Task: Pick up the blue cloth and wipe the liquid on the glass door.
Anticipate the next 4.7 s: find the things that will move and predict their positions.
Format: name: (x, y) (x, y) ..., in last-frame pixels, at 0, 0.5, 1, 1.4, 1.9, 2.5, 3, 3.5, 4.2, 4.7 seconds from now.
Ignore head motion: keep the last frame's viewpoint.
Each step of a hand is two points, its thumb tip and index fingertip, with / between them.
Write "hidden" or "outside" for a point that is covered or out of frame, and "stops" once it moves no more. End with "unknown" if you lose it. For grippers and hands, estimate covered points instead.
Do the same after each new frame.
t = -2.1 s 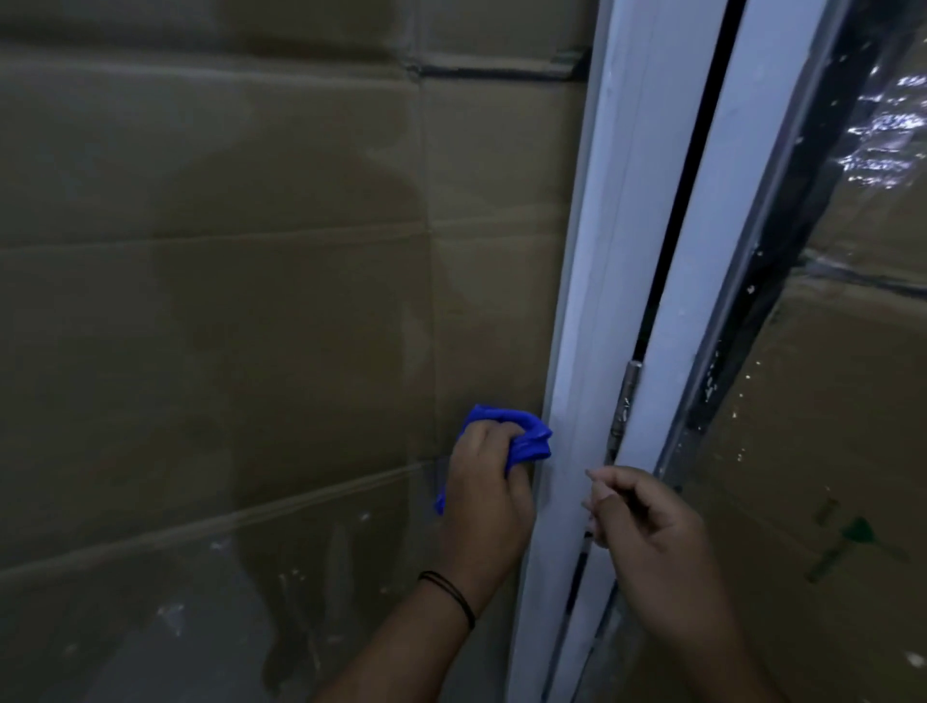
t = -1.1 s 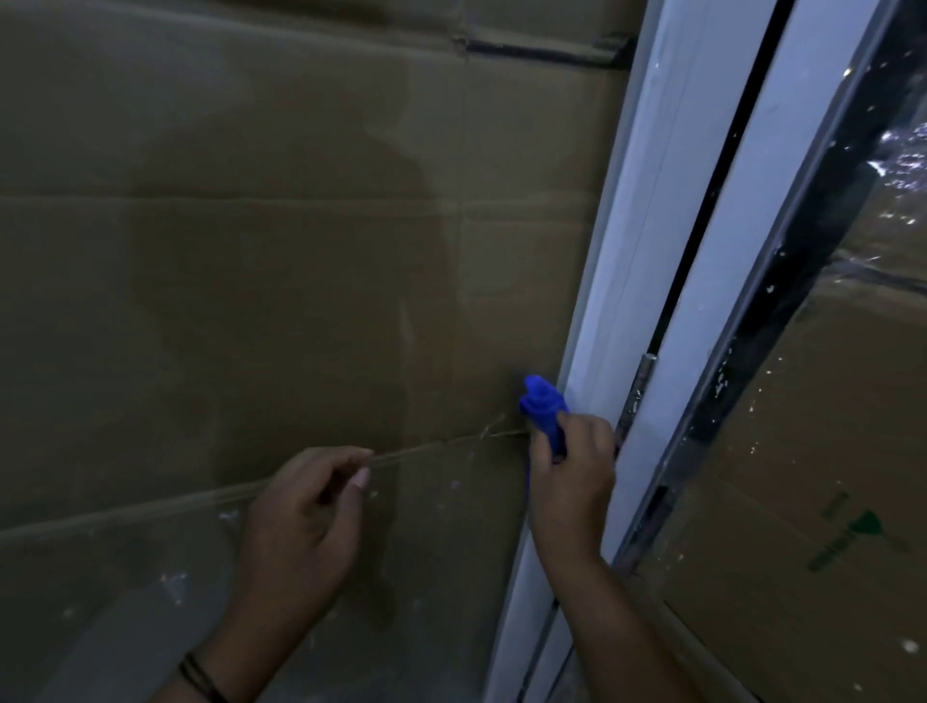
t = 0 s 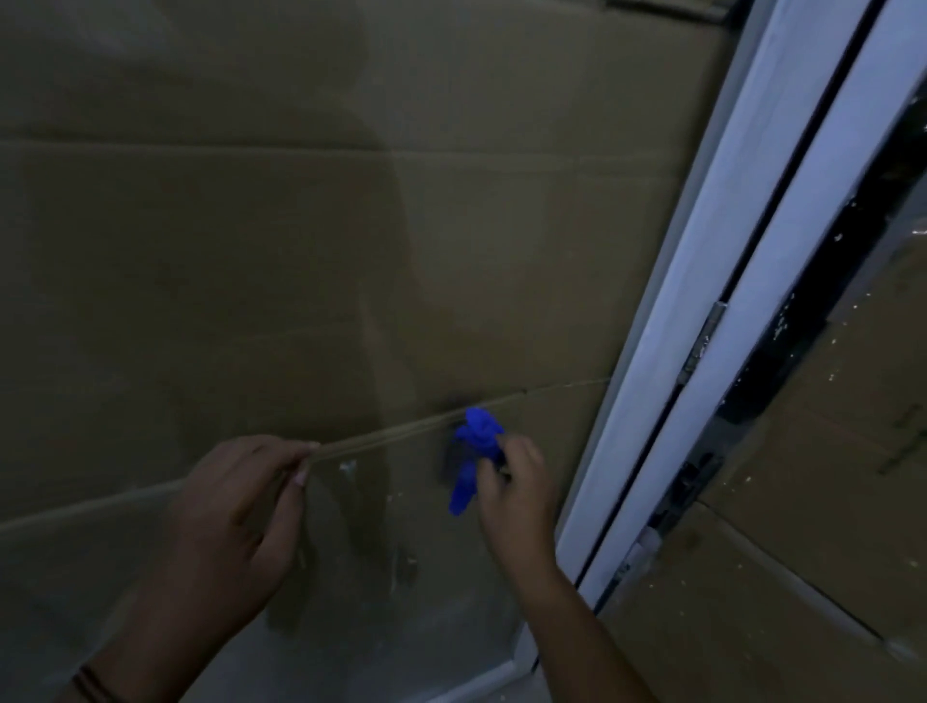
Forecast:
blue cloth: (477, 446) (446, 448) (472, 429) (262, 513) (230, 463) (246, 410) (231, 466) (75, 554) (109, 505) outside
left hand: (299, 464)/(311, 451) (195, 483)/(217, 461) (46, 532)/(79, 506) outside/(9, 536) outside outside outside outside outside outside
right hand: (489, 462)/(481, 460) (455, 473)/(448, 462) (477, 432)/(481, 448) (275, 524)/(267, 520) (226, 503)/(220, 500) (239, 463)/(229, 451) (249, 472)/(268, 465) (80, 617)/(55, 616) (105, 556)/(93, 556) outside

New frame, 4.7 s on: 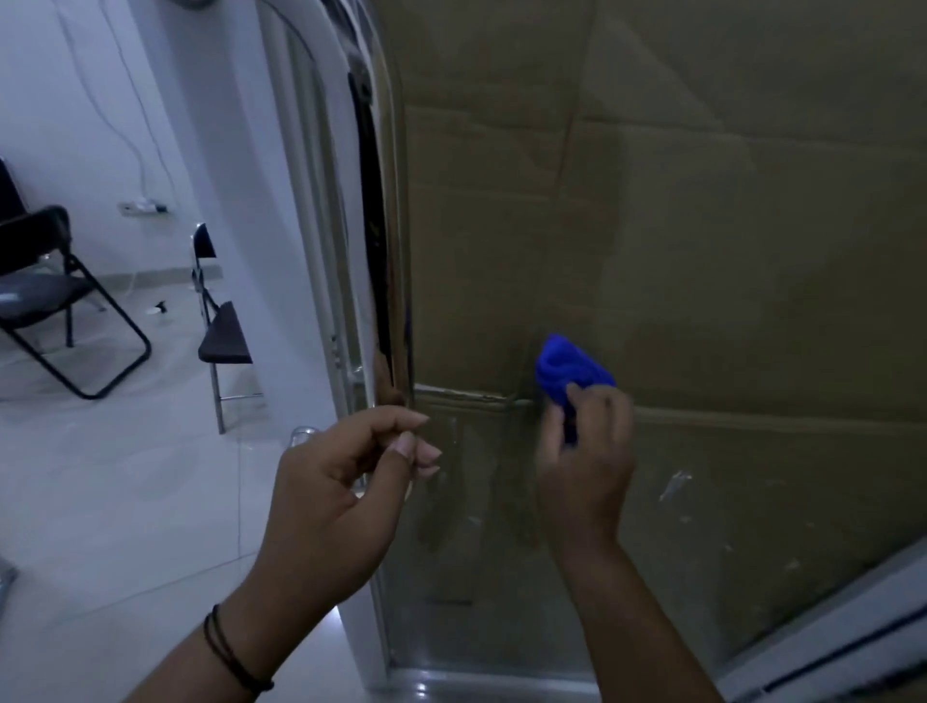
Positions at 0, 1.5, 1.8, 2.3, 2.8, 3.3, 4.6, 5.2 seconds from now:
blue cloth: (568, 374) (458, 415) (435, 482) (598, 523) (736, 596) (660, 699) (463, 495) (515, 479)
left hand: (407, 432)/(428, 420) (435, 454)/(443, 446) (421, 476)/(435, 465) (538, 513)/(514, 482) (671, 523)/(670, 506) (625, 613)/(650, 612) (474, 513)/(482, 515) (524, 487)/(528, 491)
right hand: (563, 403)/(564, 396) (483, 413)/(478, 408) (458, 524)/(455, 516) (612, 479)/(587, 476) (758, 528)/(708, 507) (678, 604)/(657, 598) (701, 576)/(704, 576) (791, 469)/(791, 464)

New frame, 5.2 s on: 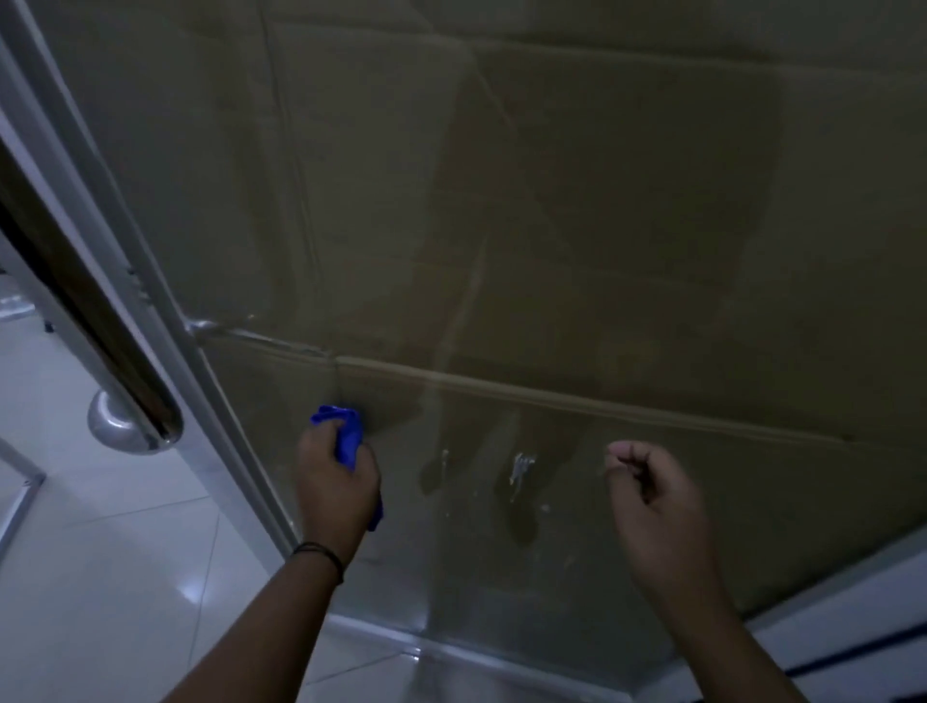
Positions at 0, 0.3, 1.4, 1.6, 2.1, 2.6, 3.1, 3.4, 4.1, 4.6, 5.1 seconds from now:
blue cloth: (345, 438) (507, 474) (563, 501) (454, 473) (649, 532) (646, 512) (660, 526) (764, 546) (892, 564) (892, 638) (620, 694)
left hand: (357, 447)/(354, 451) (502, 504)/(514, 487) (556, 534)/(572, 523) (460, 487)/(459, 497) (640, 537)/(657, 552) (638, 529)/(647, 533) (659, 540)/(679, 535) (755, 560)/(777, 572) (846, 584)/(889, 599) (876, 606)/(890, 604) (644, 622)/(641, 588)
right hand: (611, 461)/(602, 455) (660, 453)/(656, 450) (760, 486)/(753, 476) (777, 496)/(771, 492) (858, 535)/(843, 531) (902, 568)/(890, 563) outside outside outside (906, 620)/outside (638, 674)/(609, 639)

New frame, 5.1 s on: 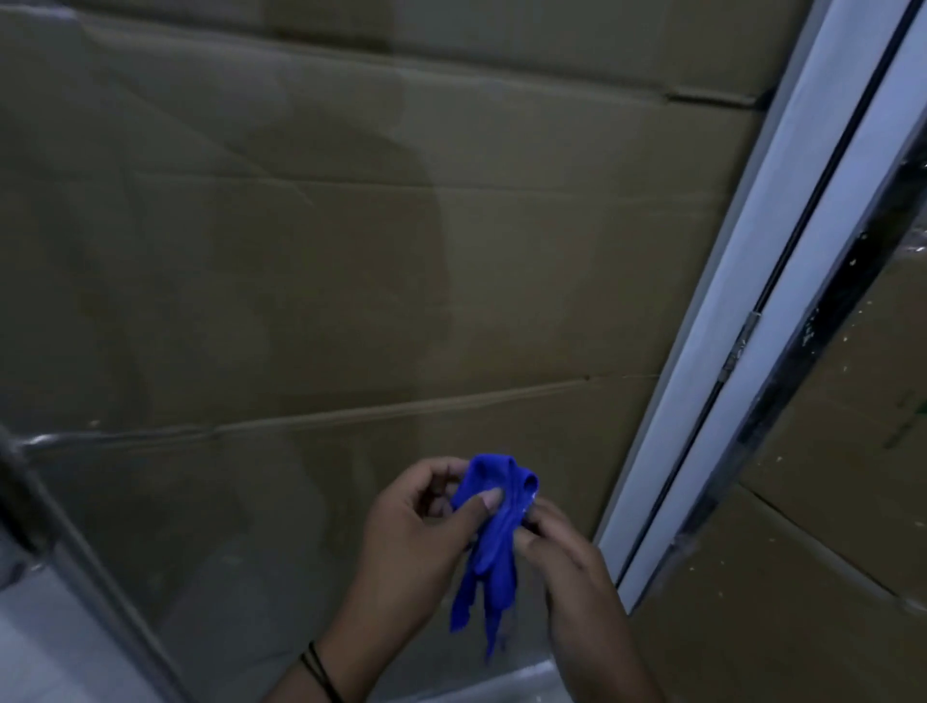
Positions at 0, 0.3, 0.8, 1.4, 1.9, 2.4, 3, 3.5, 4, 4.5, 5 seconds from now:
blue cloth: (492, 536) (459, 640) (545, 692) (690, 674) outside outside (596, 611) (568, 656) outside (645, 700) (552, 640)
left hand: (495, 495)/(488, 476) (417, 549)/(432, 550) (493, 566)/(524, 611) (569, 622)/(563, 602) (662, 651)/(682, 661) (562, 587)/(601, 627) (403, 428)/(428, 495) (492, 494)/(511, 539) (545, 641)/(525, 552) outside/(648, 621) (489, 540)/(534, 534)
right hand: (497, 519)/(478, 508) (480, 581)/(456, 575) (579, 615)/(522, 625) (743, 558)/(675, 547) (710, 679)/(643, 610) (683, 606)/(651, 610) (748, 501)/(719, 521) (688, 524)/(658, 525) (557, 612)/(531, 607) (739, 475)/(674, 489) (637, 573)/(586, 552)

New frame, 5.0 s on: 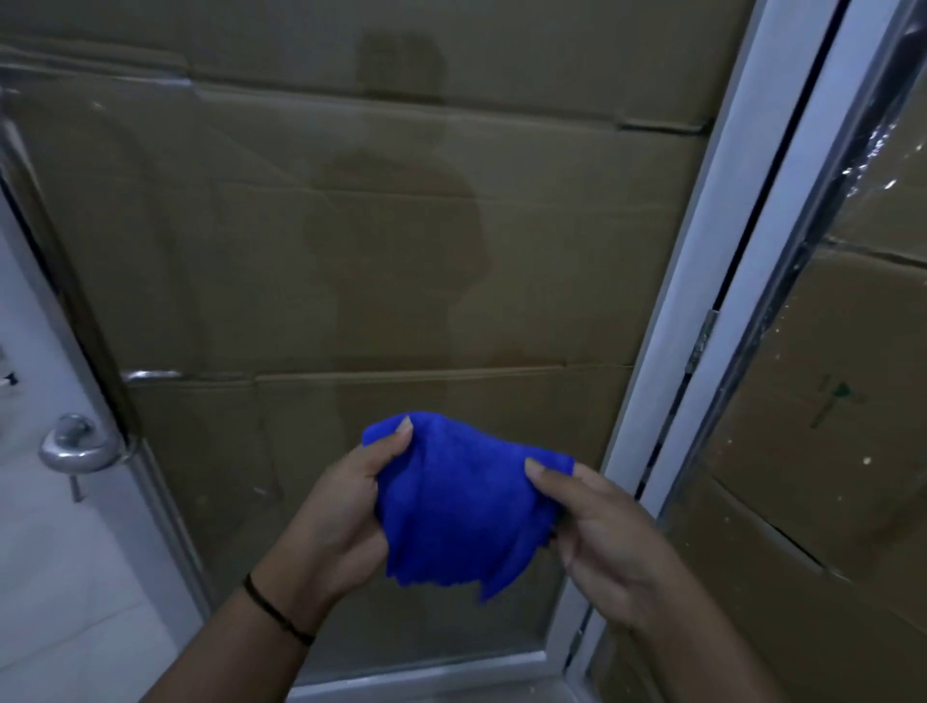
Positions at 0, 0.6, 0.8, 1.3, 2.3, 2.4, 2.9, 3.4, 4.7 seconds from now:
blue cloth: (461, 503) (449, 452) (433, 446) (412, 478) (457, 643) (464, 616) (493, 551) (472, 561) (573, 449)
left hand: (420, 427)/(460, 437) (387, 418)/(386, 388) (376, 420)/(369, 374) (345, 445)/(332, 457) (437, 615)/(449, 601) (447, 591)/(439, 570) (493, 523)/(495, 523) (467, 550)/(465, 542) (408, 483)/(411, 456)
right hand: (524, 462)/(499, 456) (525, 421)/(516, 395) (494, 412)/(497, 376) (478, 429)/(467, 439) (460, 612)/(455, 603) (474, 588)/(465, 584) (496, 541)/(495, 516) (470, 555)/(473, 529) (570, 471)/(580, 448)

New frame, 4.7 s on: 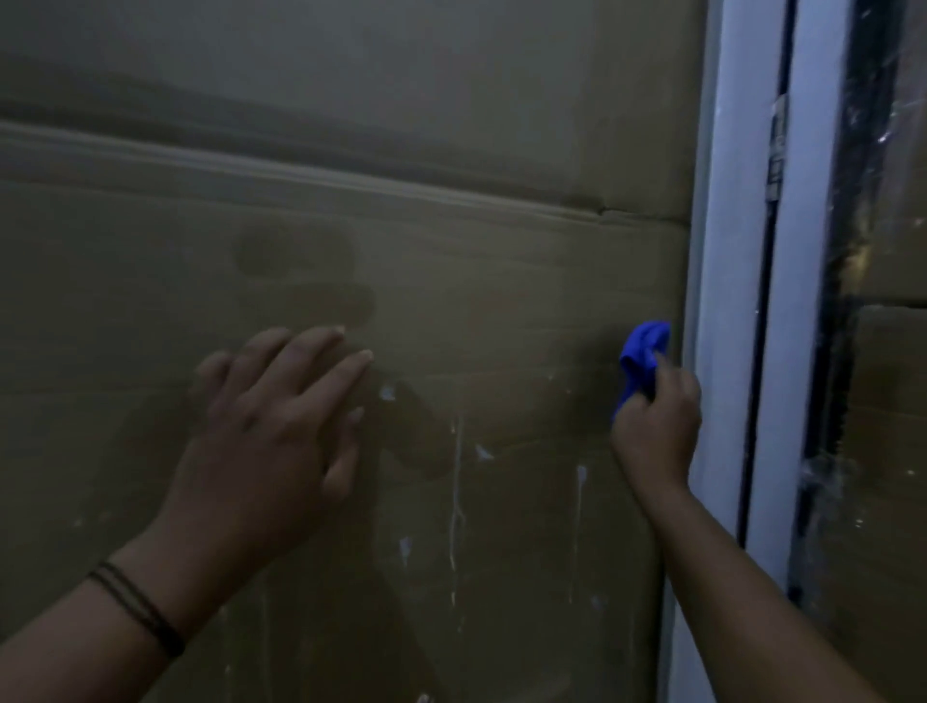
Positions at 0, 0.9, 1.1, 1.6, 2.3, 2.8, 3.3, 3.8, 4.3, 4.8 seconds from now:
blue cloth: (642, 359) (464, 401) (530, 413) (604, 448) (584, 424) (631, 408) (424, 445) (488, 345) (450, 367) (336, 376)
left hand: (349, 421)/(353, 366) (333, 380)/(356, 313) (332, 397)/(359, 328) (331, 403)/(359, 340) (336, 404)/(357, 349) (298, 406)/(321, 350) (222, 428)/(255, 370) (86, 438)/(156, 352) (60, 459)/(124, 343) (17, 464)/(84, 352)
right hand: (649, 397)/(651, 356) (493, 445)/(468, 387) (547, 433)/(521, 396) (607, 489)/(601, 444) (590, 466)/(580, 416) (643, 437)/(639, 386) (454, 466)/(421, 413) (505, 398)/(498, 334) (468, 381)/(443, 352) (347, 404)/(343, 381)

